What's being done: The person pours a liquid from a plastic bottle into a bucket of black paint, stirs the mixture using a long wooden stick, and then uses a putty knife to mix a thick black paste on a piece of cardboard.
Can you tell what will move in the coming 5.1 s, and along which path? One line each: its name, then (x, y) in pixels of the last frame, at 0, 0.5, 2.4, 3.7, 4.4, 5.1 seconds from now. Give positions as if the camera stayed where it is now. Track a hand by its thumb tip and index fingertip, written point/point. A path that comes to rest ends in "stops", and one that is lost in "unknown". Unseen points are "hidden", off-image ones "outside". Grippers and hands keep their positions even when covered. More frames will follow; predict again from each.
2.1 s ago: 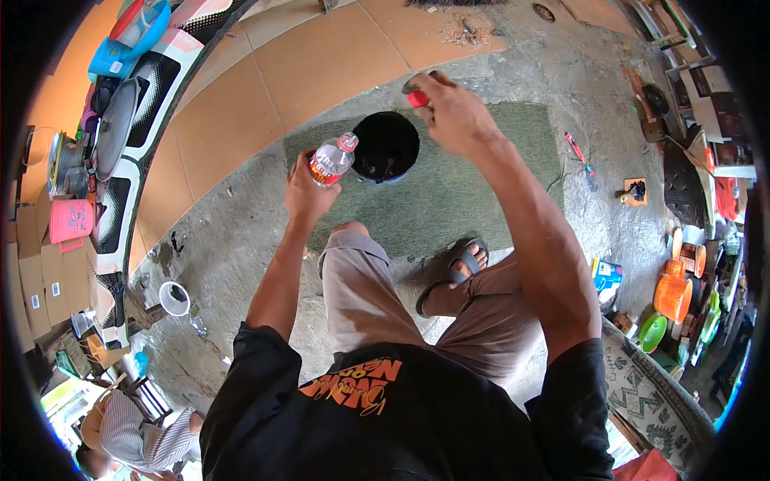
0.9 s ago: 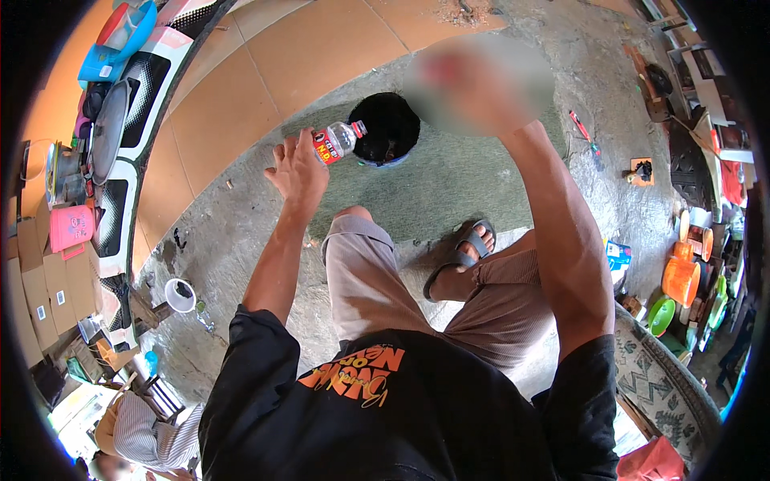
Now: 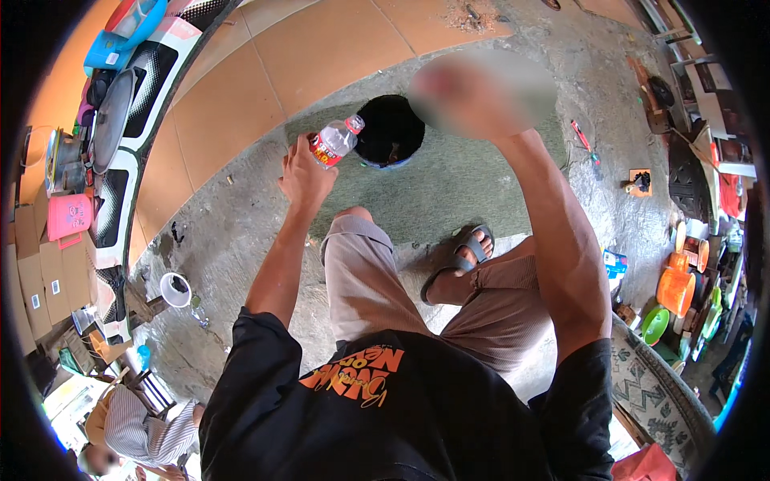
clear plastic bottle with red label: (334, 142) (366, 106) (263, 196) hidden (674, 55) hidden
red bottle cap: (438, 82) (403, 80) (242, 206) hidden hidden hidden
blue bucket of black paint: (389, 131) (389, 131) (389, 131) (549, 100) (635, 81) (628, 95)
long wooden stick: hidden hidden hidden hidden (688, 172) (705, 146)
paint-stained paintbrush: (393, 152) (393, 152) (393, 152) hidden (644, 85) (633, 91)
left hand: (331, 168)/(309, 133) (359, 130)/(344, 89) (260, 204)/(255, 202) (544, 98)/(518, 80) (631, 68)/(624, 56) (629, 78)/(625, 70)
right hand: (434, 92)/(440, 68) (408, 92)/(404, 64) (527, 113)/(532, 119) (624, 265)/(609, 271) (679, 160)/(671, 160) (694, 135)/(690, 137)

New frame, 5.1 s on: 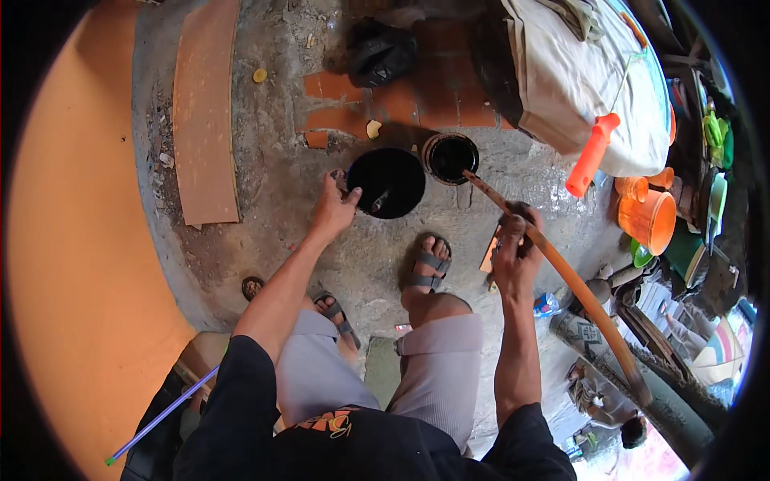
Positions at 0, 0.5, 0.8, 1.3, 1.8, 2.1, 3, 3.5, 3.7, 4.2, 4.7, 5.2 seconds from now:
blue bucket of black paint: (385, 183) (399, 171) stops
long wooden stick: (547, 250) (570, 264) (567, 281) (567, 296) (570, 296) (573, 296) (507, 254) (491, 277) (485, 282) (466, 304) (449, 311) (450, 309)
paint-stained paintbrush: (380, 201) (387, 196) (391, 192) (389, 184) (387, 177) (386, 172) (375, 178) (372, 188) (369, 182) (373, 180) stops
left hand: (356, 187)/(339, 171) (389, 209)/(375, 188) (390, 195)/(376, 185) (379, 187)/(376, 171) (378, 170)/(374, 163) (365, 160)/(365, 160) (359, 168)/(360, 166) (354, 189)/(353, 186) (352, 193)/(357, 184) (359, 191)/(344, 181) (372, 187)/(353, 190) (364, 187)/(345, 198)
right hand: (513, 212)/(510, 204) (539, 230)/(540, 221) (533, 239)/(535, 230) (531, 248)/(529, 239) (524, 241)/(526, 234) (540, 250)/(539, 244) (433, 205)/(442, 199) (450, 220)/(454, 218) (446, 222)/(451, 232) (442, 244)/(446, 247) (438, 259)/(438, 256) (434, 253)/(435, 255)

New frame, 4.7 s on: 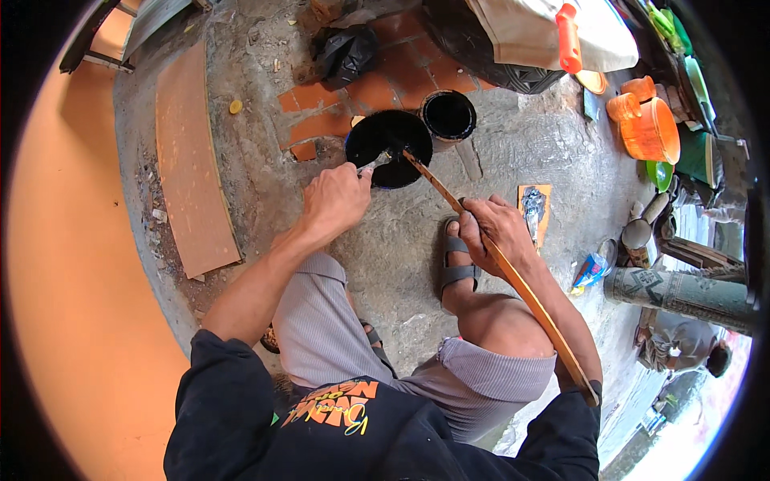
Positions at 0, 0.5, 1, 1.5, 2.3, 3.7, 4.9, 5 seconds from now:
long wooden stick: (503, 263) (503, 268) (517, 246) (515, 246) (523, 237) (510, 247) (521, 225) (526, 213)
paint-stained paintbrush: (375, 162) (371, 164) (364, 164) (374, 171) (363, 171) stops
left hand: (367, 167)/(347, 181) (358, 169)/(342, 191) (352, 179)/(340, 183) (351, 183)/(352, 183) (348, 186)/(337, 187) (357, 186)/(345, 192) (350, 193)/(336, 200) (347, 192)/(333, 199)
right hand: (466, 212)/(464, 209) (458, 214)/(460, 218) (471, 192)/(472, 201) (467, 201)/(468, 206) (468, 186)/(469, 196) (451, 190)/(453, 205) (445, 173)/(453, 186) (440, 165)/(450, 177)

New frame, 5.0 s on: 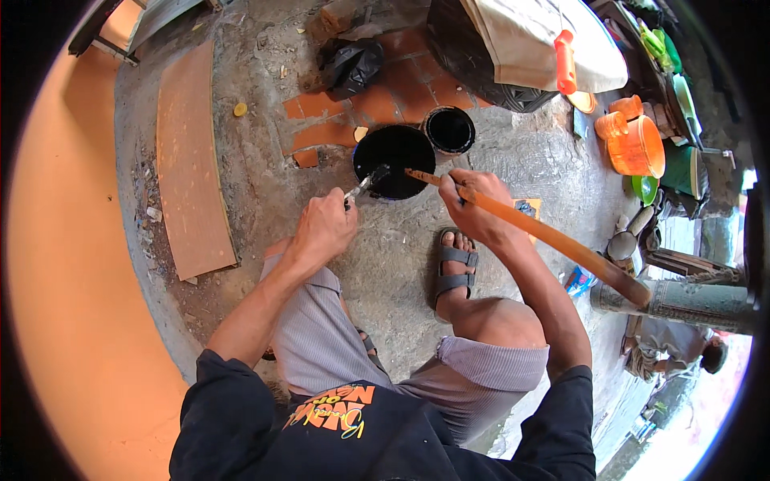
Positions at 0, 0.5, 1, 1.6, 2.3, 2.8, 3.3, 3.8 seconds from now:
long wooden stick: (523, 221) (514, 217) (507, 231) (492, 244) (488, 258) (494, 256) (497, 253) (502, 248)
paint-stained paintbrush: (366, 183) (359, 167) (372, 148) (444, 107) (446, 107) (441, 109) stops
left hand: (353, 198)/(338, 205) (348, 175)/(335, 182) (349, 154)/(332, 161) (406, 107)/(403, 103) (416, 99)/(424, 92) (409, 105)/(418, 97) (416, 105)/(417, 95) (408, 98)/(407, 90)

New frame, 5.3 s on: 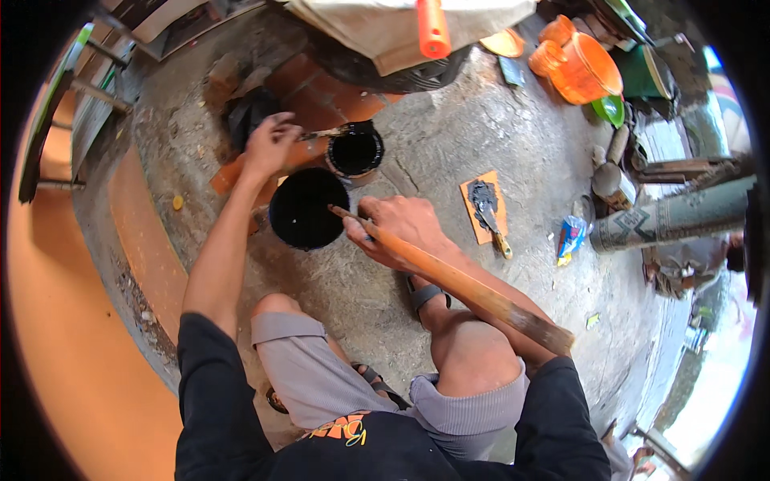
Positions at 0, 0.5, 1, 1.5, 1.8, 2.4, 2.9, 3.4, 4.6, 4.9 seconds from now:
blue bucket of black paint: (309, 209) (309, 209) (309, 209) (311, 211) (317, 206) stops
long wooden stick: (443, 272) (442, 211) (391, 164) (390, 140) (393, 135) (398, 169) (386, 161) (403, 186) (406, 225) (409, 166)
left hand: (290, 127)/(287, 115) (295, 254)/(291, 245) (334, 275)/(300, 250) (328, 238)/(277, 201) (331, 242)/(289, 192) (333, 242)/(298, 192) (337, 241)/(299, 186) (333, 243)/(292, 193) stops
right hand: (351, 219)/(372, 219) (325, 209)/(330, 185) (294, 185)/(306, 179) (310, 176)/(320, 178) (321, 160)/(336, 163) (327, 180)/(342, 178) (316, 184)/(328, 189) (319, 213)/(339, 209) (313, 233)/(337, 228) (319, 175)/(340, 182)

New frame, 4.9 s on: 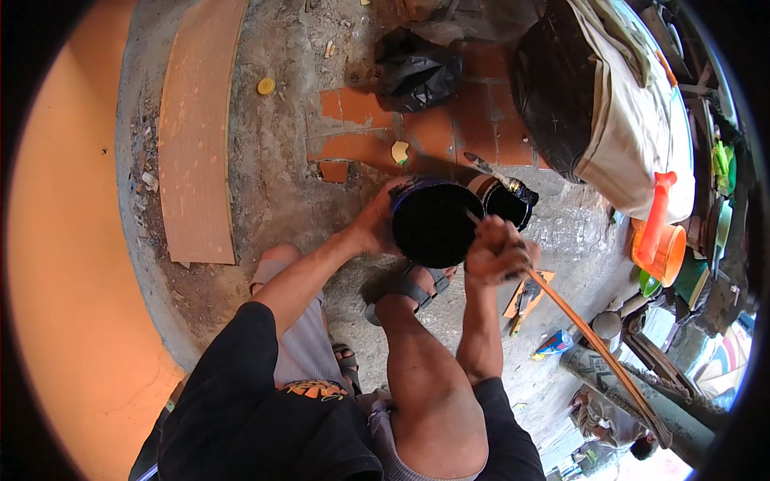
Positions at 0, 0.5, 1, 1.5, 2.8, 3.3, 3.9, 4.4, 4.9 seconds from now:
long wooden stick: (571, 315) (571, 318) (565, 334) (560, 337) (553, 340) (554, 321) (562, 338) (566, 329) (575, 313)
right hand: (505, 249)/(497, 247) (518, 263)/(507, 258) (508, 268)/(500, 269) (496, 258)/(491, 259) (493, 256)/(490, 263) (483, 248)/(478, 261) (481, 252)/(481, 263) (511, 262)/(498, 272) (511, 260)/(497, 270)

